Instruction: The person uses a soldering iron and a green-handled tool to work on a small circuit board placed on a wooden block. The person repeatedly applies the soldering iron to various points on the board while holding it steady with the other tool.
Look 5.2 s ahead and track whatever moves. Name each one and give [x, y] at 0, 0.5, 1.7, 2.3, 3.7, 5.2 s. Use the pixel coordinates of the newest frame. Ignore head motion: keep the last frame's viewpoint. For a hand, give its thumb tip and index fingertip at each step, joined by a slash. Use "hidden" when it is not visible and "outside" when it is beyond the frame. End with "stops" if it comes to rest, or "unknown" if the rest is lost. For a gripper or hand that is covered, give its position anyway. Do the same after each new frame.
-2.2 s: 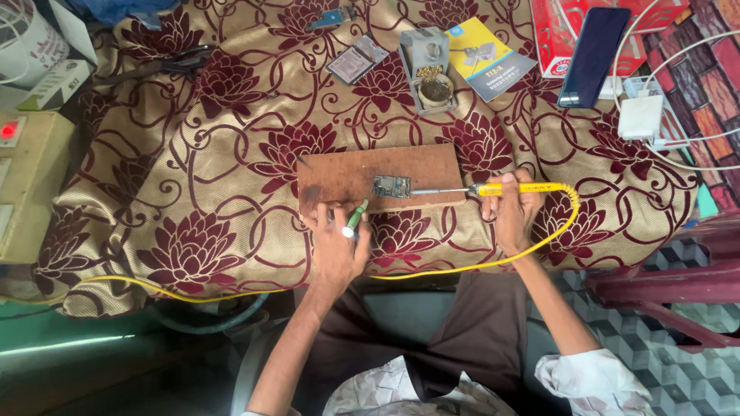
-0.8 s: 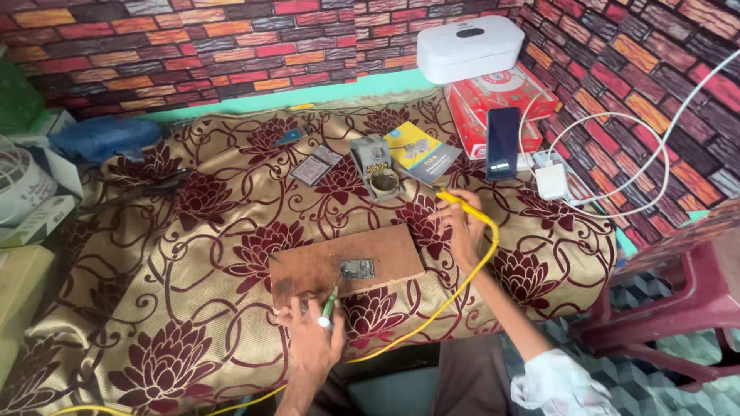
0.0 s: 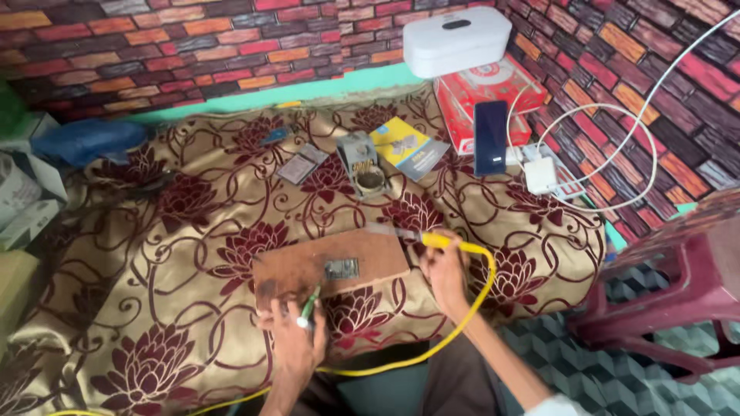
yellow soldering iron: [436, 240] [431, 255] [431, 250] [429, 252] [433, 253] [445, 218]
green-handled screwdriver: [309, 307] [314, 305] [301, 300] [299, 288] [302, 293] [291, 302]
left hand: [320, 312]/[312, 296] [324, 308]/[313, 294] [309, 295]/[312, 284] [303, 285]/[305, 281] [311, 298]/[312, 285] [298, 307]/[300, 297]
right hand: [457, 236]/[436, 235] [449, 246]/[432, 249] [448, 242]/[431, 242] [446, 243]/[430, 245] [449, 241]/[437, 250] [460, 218]/[452, 211]

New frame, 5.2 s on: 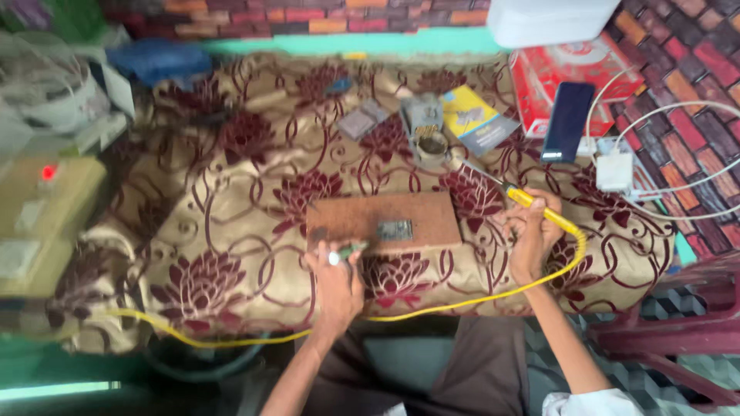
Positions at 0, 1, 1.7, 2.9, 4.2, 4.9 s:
yellow soldering iron: [519, 196] [506, 194] [525, 228] [506, 230] [502, 224] [494, 226]
green-handled screwdriver: [347, 252] [366, 234] [403, 249] [368, 234] [359, 229] [362, 229]
small circuit board: [394, 230] [407, 230] [415, 232] [404, 231] stops
left hand: [353, 258]/[356, 249] [371, 243]/[372, 238] [413, 252]/[409, 244] [377, 241]/[374, 233] [360, 239]/[363, 225] [367, 234]/[369, 226]
right hand: [537, 198]/[528, 190] [534, 193]/[511, 187] [559, 227]/[531, 223] [535, 225]/[506, 223] [527, 213]/[499, 216] [524, 215]/[493, 218]

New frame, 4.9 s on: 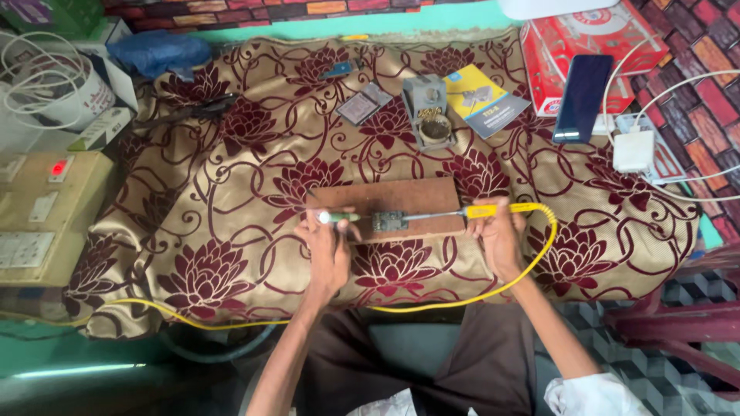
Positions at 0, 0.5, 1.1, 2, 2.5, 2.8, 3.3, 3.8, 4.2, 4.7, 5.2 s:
yellow soldering iron: [480, 211] [488, 202] [490, 213] [471, 212] [455, 218] [453, 220] [436, 214] [399, 200] [404, 200] [511, 226] [479, 145]
small circuit board: [390, 221] [389, 223] [386, 217] [382, 216] [369, 224] [368, 229] [367, 229] [365, 221] [363, 217] [380, 233] [398, 220]
left hand: [344, 222]/[348, 214] [347, 230]/[354, 224] [346, 234]/[350, 225] [344, 230]/[349, 221] [334, 234]/[340, 220] [333, 236]/[337, 221] [333, 238]/[336, 223] [330, 236]/[336, 222] [328, 234]/[332, 219] [338, 244]/[333, 231] [351, 233]/[351, 227]
right hand: [509, 200]/[479, 204] [510, 199]/[492, 196] [516, 198]/[494, 207] [487, 194]/[474, 207] [472, 200]/[460, 213] [468, 201]/[456, 215] [441, 193]/[441, 210] [393, 183]/[407, 206] [400, 181]/[417, 210] [510, 227]/[517, 218] [482, 141]/[482, 130]

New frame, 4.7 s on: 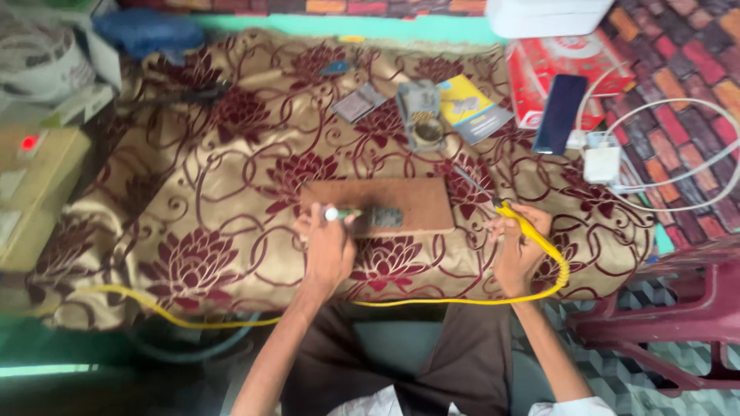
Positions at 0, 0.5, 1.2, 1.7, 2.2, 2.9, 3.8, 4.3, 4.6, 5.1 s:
yellow soldering iron: [509, 214] [478, 142] [497, 201] [493, 206] [490, 206] [489, 212] [471, 200] [471, 207] [472, 211] [493, 217]
green-handled screwdriver: [345, 214] [351, 207] [356, 204] [363, 198] [360, 199] [364, 203] [358, 207] [353, 212] [353, 219] [355, 217]
small circuit board: [386, 217] [404, 206] [404, 206] [413, 197] [408, 197] [409, 202] [399, 208] [400, 213] [398, 218] [411, 216]
left hand: [344, 227]/[339, 215] [358, 217]/[356, 212] [365, 217]/[355, 202] [373, 204]/[369, 203] [370, 206]/[367, 210] [371, 207]/[374, 199] [364, 214]/[366, 210] [362, 215]/[358, 213] [361, 218]/[349, 211] [357, 230]/[362, 211]
right hand: [509, 215]/[514, 207] [482, 139]/[481, 129] [521, 198]/[500, 198] [515, 196]/[494, 200] [510, 198]/[490, 201] [505, 200]/[490, 208] [482, 184]/[481, 204] [478, 192]/[481, 212] [477, 195]/[480, 217] [507, 206]/[500, 219]

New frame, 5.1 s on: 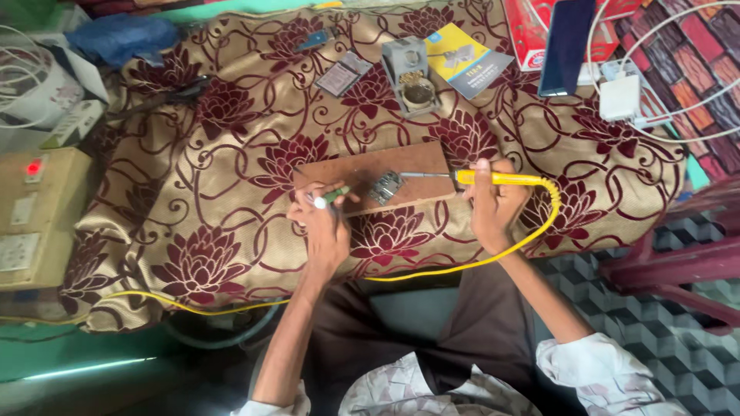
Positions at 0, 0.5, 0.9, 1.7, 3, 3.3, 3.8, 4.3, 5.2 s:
yellow soldering iron: [467, 177] [458, 185] [474, 211] [475, 241] [468, 230] [466, 218] [487, 175] [462, 119] [483, 188]
green-handled screwdriver: [332, 196] [351, 204] [350, 200] [361, 211] [344, 219] [344, 218] [349, 212] [350, 216] [343, 214]
small circuit board: [386, 187] [391, 190] [392, 187] [398, 212] [386, 204] [385, 203] [387, 197] stops
left hand: [336, 209]/[338, 190] [355, 207]/[369, 208] [356, 202]/[363, 188] [362, 232]/[365, 208] [343, 236]/[349, 217] [346, 235]/[351, 219] [352, 232]/[353, 216] [353, 231]/[345, 211] [350, 225]/[335, 211]
right hand: [480, 163]/[475, 178] [465, 178]/[463, 189] [484, 203]/[480, 213] [483, 234]/[482, 243] [474, 225]/[472, 234] [475, 209]/[474, 220] [496, 177]/[493, 168] [461, 115]/[460, 100] [506, 175]/[483, 180]

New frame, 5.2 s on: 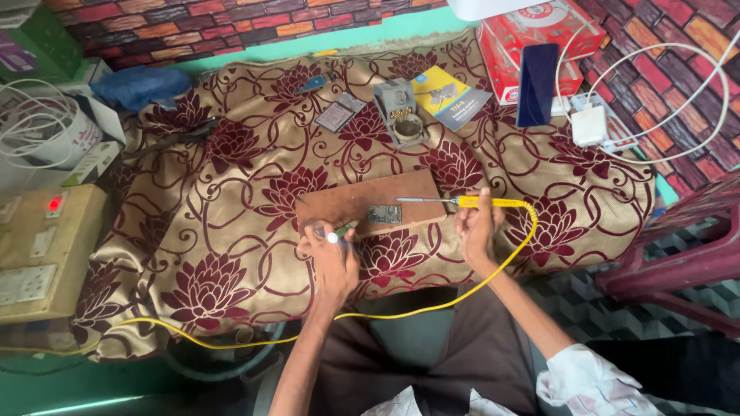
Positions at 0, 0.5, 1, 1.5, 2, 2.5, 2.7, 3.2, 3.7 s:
green-handled screwdriver: [342, 231] [343, 223] [349, 225] [353, 227] [356, 227] [358, 229] [365, 226] stops
left hand: [349, 240]/[335, 228] [345, 237]/[344, 221] [348, 240]/[351, 221] [352, 242]/[354, 224] [354, 243]/[358, 226] [357, 243]/[347, 217] [360, 245]/[348, 217] [362, 233]/[360, 216] [360, 235]/[359, 217]

